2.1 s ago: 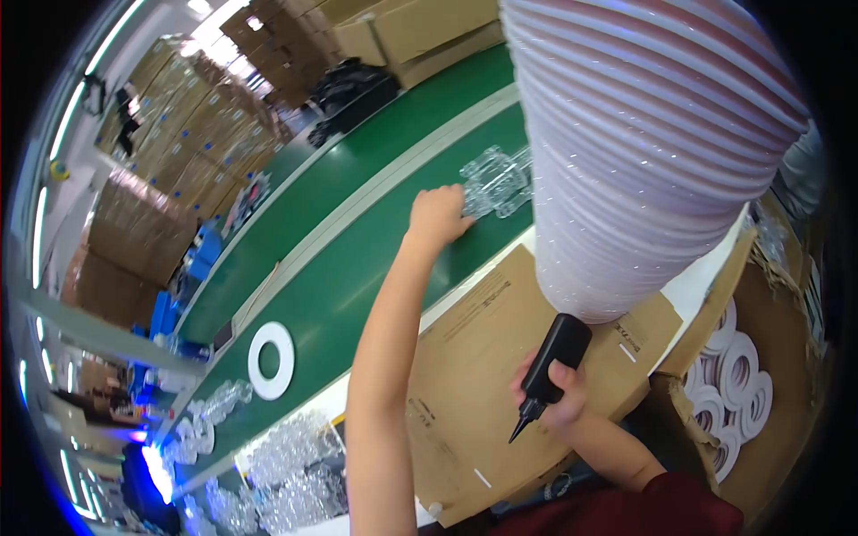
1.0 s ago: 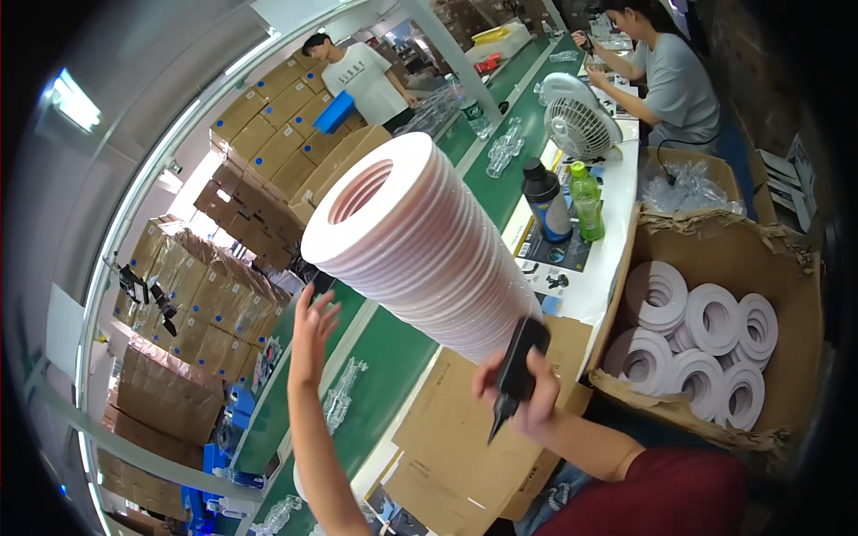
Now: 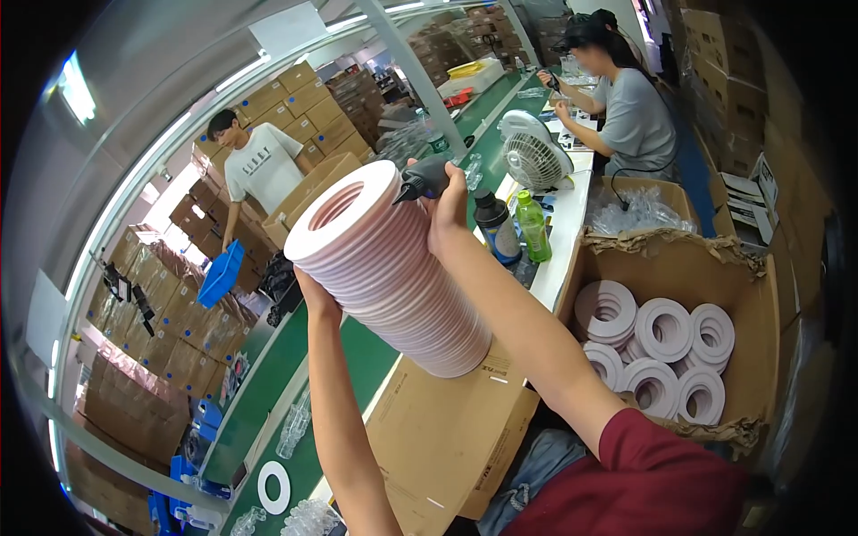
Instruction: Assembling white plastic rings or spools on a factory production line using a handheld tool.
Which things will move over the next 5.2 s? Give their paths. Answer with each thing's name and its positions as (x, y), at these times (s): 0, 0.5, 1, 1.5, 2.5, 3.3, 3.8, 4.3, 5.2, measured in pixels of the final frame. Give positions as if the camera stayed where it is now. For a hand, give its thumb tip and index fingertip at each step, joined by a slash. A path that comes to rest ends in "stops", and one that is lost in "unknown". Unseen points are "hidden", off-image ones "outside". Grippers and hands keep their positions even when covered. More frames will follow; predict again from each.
black glue bottle: (424, 180) (400, 187) (366, 352) (431, 398) (417, 434) (364, 428) (370, 436) (359, 442) (320, 450)
short stack of white rings: (362, 239) (329, 254) (313, 411) (381, 435) (389, 448) stops
left hand: (299, 247)/(317, 228) (262, 266)/(282, 243) (263, 435)/(273, 407) (364, 451)/(350, 437) (377, 455)/(349, 434) (355, 434)/(351, 433) (365, 447)/(354, 432) (359, 450)/(346, 439) (334, 451)/(298, 434)
right hand: (452, 162)/(417, 159) (430, 167)/(384, 164) (384, 320)/(336, 323) (441, 375)/(401, 374) (413, 448)/(396, 399) outside outside outside (339, 451)/(303, 431)

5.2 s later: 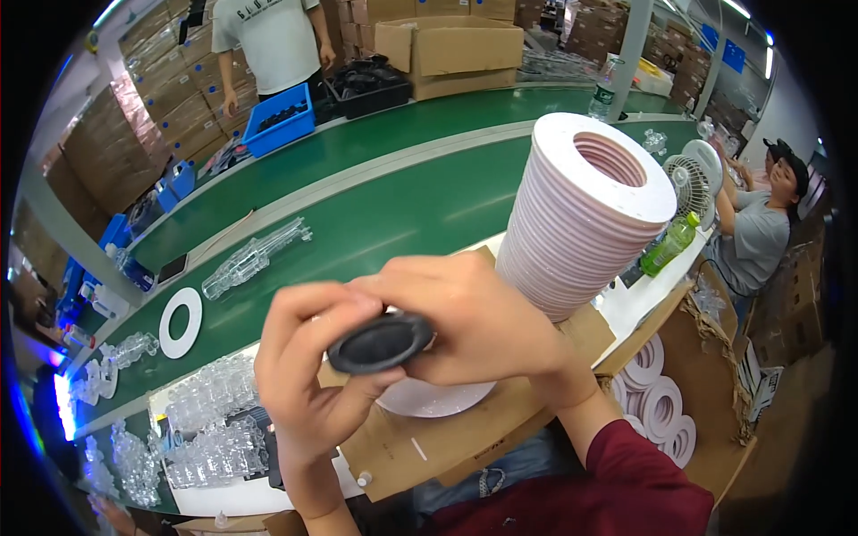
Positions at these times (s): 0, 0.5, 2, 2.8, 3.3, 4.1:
black glue bottle: (379, 343) (481, 259) (458, 277) (445, 285) (467, 270) (456, 268)
white plastic ring: (432, 389) (432, 389) (416, 335) (413, 338) (406, 337) (388, 331)
left hand: (413, 361)/(364, 298) (405, 351)/(381, 283) (367, 318)/(342, 286) (364, 315)/(331, 287) (358, 317)/(329, 300) (338, 318)/(312, 296)
right hand: (395, 352)/(362, 291) (464, 311)/(449, 266) (441, 193)/(441, 279) (411, 217)/(428, 289) (444, 196)/(447, 271) (430, 206)/(440, 266)

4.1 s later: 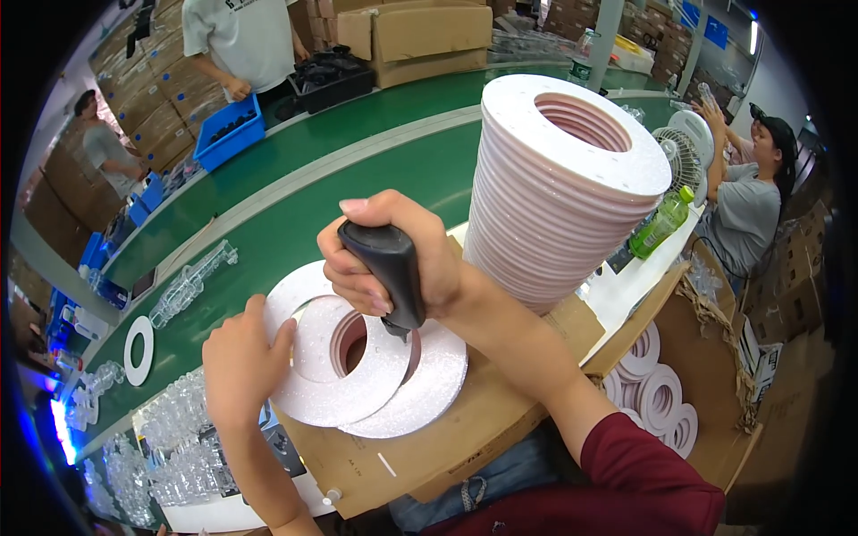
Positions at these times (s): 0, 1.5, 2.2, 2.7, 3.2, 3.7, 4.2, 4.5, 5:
black glue bottle: (389, 271) hidden (397, 238) (407, 239) (404, 242) (407, 239) (417, 233) (402, 241) (401, 238)
white plastic ring: (334, 343) (343, 349) (342, 349) (337, 350) (339, 349) (339, 348) (359, 361) stops
left hand: (288, 329)/(261, 307) (297, 334)/(272, 311) (296, 335)/(272, 313) (291, 335)/(266, 312) (292, 335)/(267, 310) (292, 335)/(266, 310) (321, 333)/(300, 297) (319, 334)/(299, 292) (367, 501)/(335, 481)

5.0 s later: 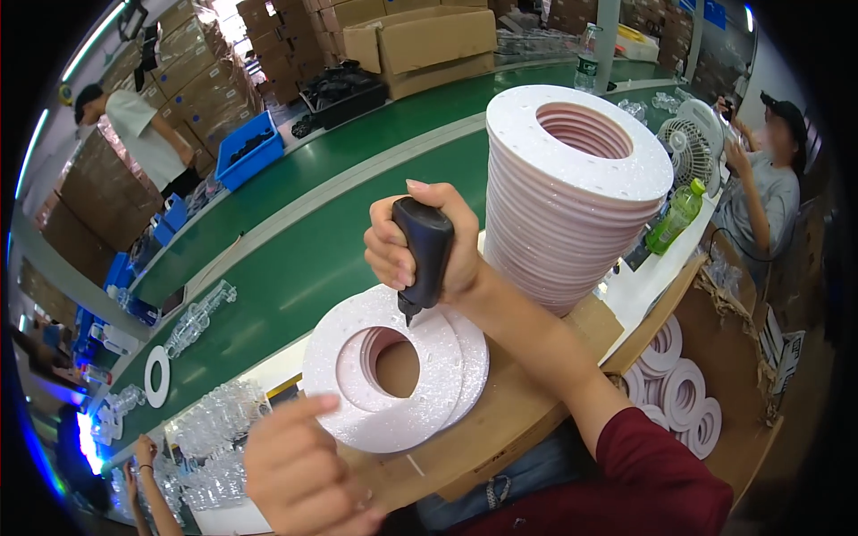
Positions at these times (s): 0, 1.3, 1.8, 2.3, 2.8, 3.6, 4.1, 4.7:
black glue bottle: (422, 252) (439, 234) (442, 226) (441, 231) (436, 232) (426, 250) stops
left hand: (394, 491)/(366, 473) (393, 497)/(361, 478) (387, 496)/(353, 472) (333, 372)/(292, 343) (333, 379)/(293, 383) (336, 367)/(308, 362) (333, 373)/(302, 370) (339, 356)/(319, 327)
right hand: (415, 177)/(409, 242) (429, 162)/(421, 222) (440, 154)/(423, 211) (445, 163)/(428, 216) (437, 167)/(424, 218) (427, 181)/(414, 236) (419, 183)/(409, 238) (436, 175)/(419, 232)

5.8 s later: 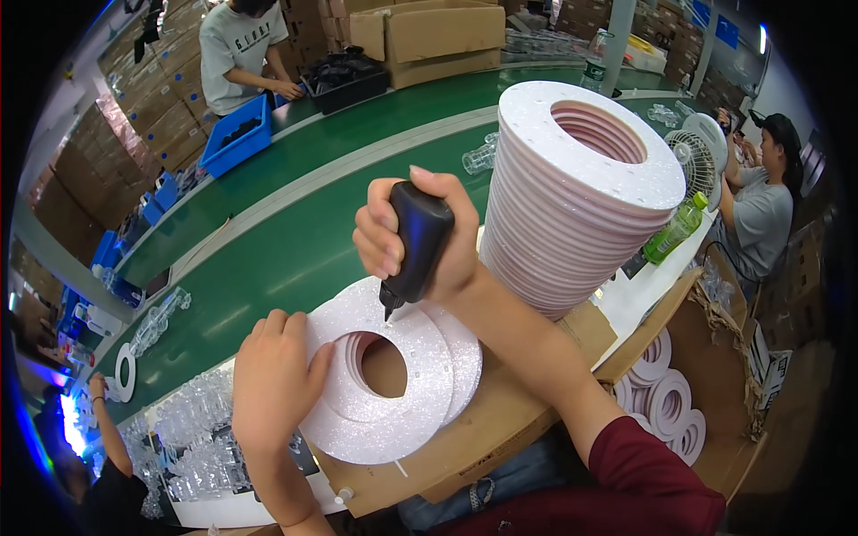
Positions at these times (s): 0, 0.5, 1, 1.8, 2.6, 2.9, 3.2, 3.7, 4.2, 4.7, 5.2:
black glue bottle: (416, 244) (437, 229) (432, 232) (434, 231) (446, 224) (439, 237) (426, 247) (422, 246) (489, 239) (423, 227) (424, 231)
white plastic ring: (369, 373) (370, 372) (369, 372) (371, 375) (373, 373) (375, 368) (376, 369) (375, 370) (271, 278) (277, 263) (281, 249)
left hand: (324, 351)/(303, 326) (327, 348)/(303, 325) (323, 355)/(293, 340) (333, 349)/(302, 332) (331, 347)/(302, 324) (330, 336)/(301, 304) (324, 335)/(288, 300) (326, 361)/(290, 351) (238, 290)/(213, 299) (259, 259)/(244, 259) (330, 341)/(292, 298)
right hand: (421, 163)/(400, 225) (446, 155)/(425, 211) (434, 163)/(419, 216) (441, 156)/(420, 213) (462, 146)/(436, 202) (446, 157)/(424, 219) (428, 168)/(412, 231) (424, 165)/(399, 228) (536, 163)/(483, 215) (430, 165)/(408, 219) (422, 167)/(408, 221)

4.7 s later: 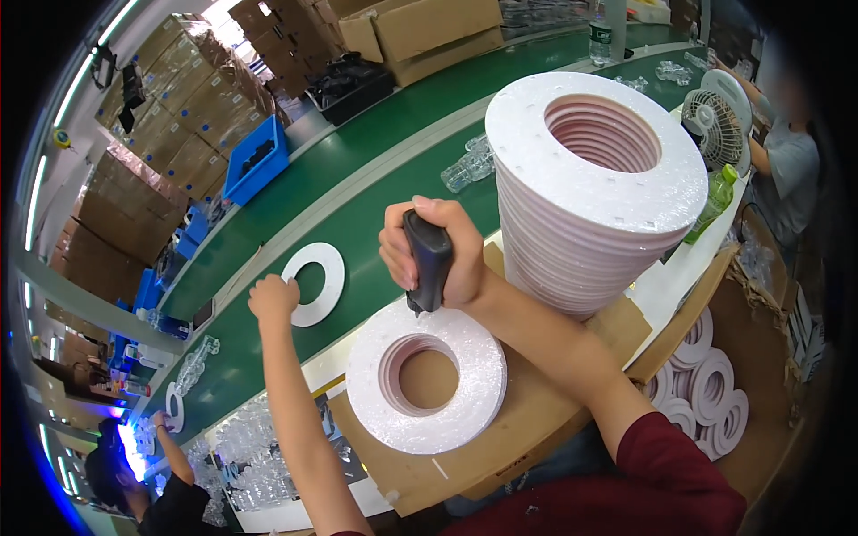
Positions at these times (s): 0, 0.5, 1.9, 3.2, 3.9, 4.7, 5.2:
white plastic ring: (311, 284) (271, 324) stops
white plastic ring: (424, 374) (424, 374) (417, 375) (413, 387) stops
left hand: (293, 282)/(280, 283) (360, 365)/(323, 327) (375, 377)/(343, 370) (373, 370)/(341, 355) (375, 373)/(342, 380) (372, 368)/(341, 371) (373, 372)/(339, 386)
right hand: (424, 194)/(413, 250) (417, 197)/(412, 252) (435, 188)/(425, 235) (422, 191)/(417, 244) (427, 191)/(419, 241) (416, 205)/(410, 259) (415, 207)/(409, 258)

